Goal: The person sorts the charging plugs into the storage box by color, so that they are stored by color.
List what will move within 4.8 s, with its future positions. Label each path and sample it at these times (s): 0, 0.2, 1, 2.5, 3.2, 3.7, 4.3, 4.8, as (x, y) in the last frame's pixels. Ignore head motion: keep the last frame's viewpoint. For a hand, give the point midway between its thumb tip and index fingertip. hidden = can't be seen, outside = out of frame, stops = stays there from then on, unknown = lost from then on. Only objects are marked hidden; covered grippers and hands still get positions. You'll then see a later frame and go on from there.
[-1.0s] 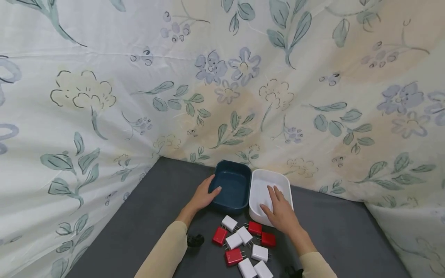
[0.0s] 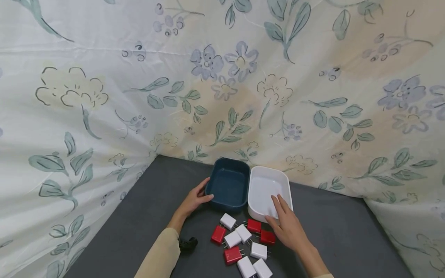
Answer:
right hand: (270, 208) (270, 210) (278, 220) (272, 235) stops

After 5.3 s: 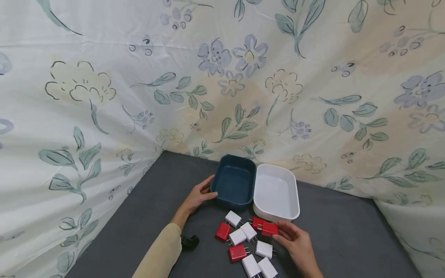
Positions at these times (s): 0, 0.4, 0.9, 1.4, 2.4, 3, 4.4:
red charging plug: (270, 229) (268, 220) (264, 212) (258, 208) (249, 201) (243, 196) (239, 189)
right hand: (276, 229) (274, 220) (271, 212) (264, 208) (255, 201) (250, 196) (245, 189)

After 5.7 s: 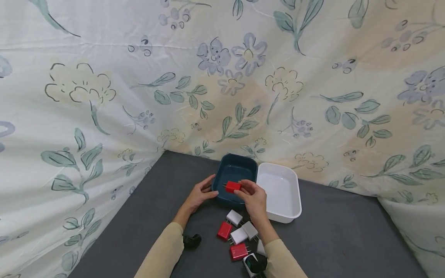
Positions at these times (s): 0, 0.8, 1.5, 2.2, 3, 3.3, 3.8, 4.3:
right hand: (239, 185) (244, 185) (249, 187) (248, 195) (250, 200) (251, 202) (252, 206) (256, 212)

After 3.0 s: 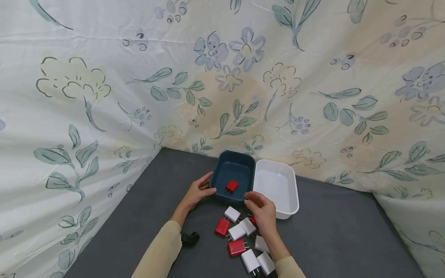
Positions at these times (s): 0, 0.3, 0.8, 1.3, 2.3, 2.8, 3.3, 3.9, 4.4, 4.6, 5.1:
right hand: (248, 197) (249, 199) (250, 203) (254, 209) (264, 215) (265, 216) (267, 217) (267, 220) stops

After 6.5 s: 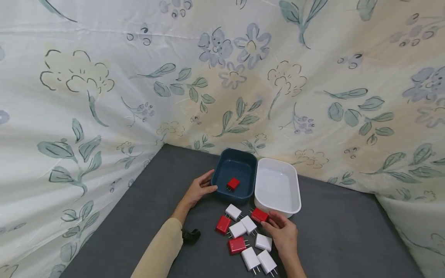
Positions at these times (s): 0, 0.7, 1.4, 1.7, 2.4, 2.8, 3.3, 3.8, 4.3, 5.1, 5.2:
red charging plug: (259, 215) (257, 216) (253, 212) (252, 209) (250, 206) (250, 204) (248, 201) (246, 198) (245, 196) (244, 191) (244, 190)
right hand: (267, 218) (266, 218) (260, 214) (260, 211) (259, 206) (258, 206) (257, 203) (255, 199) (254, 197) (252, 192) (252, 192)

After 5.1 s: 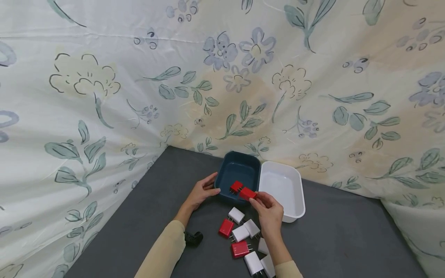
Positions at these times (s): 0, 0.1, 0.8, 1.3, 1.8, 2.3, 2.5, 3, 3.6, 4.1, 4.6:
right hand: (256, 196) (255, 195) (253, 193) (254, 190) (253, 192) (254, 195) (254, 196) (253, 200) (250, 206) (247, 213) (245, 216)

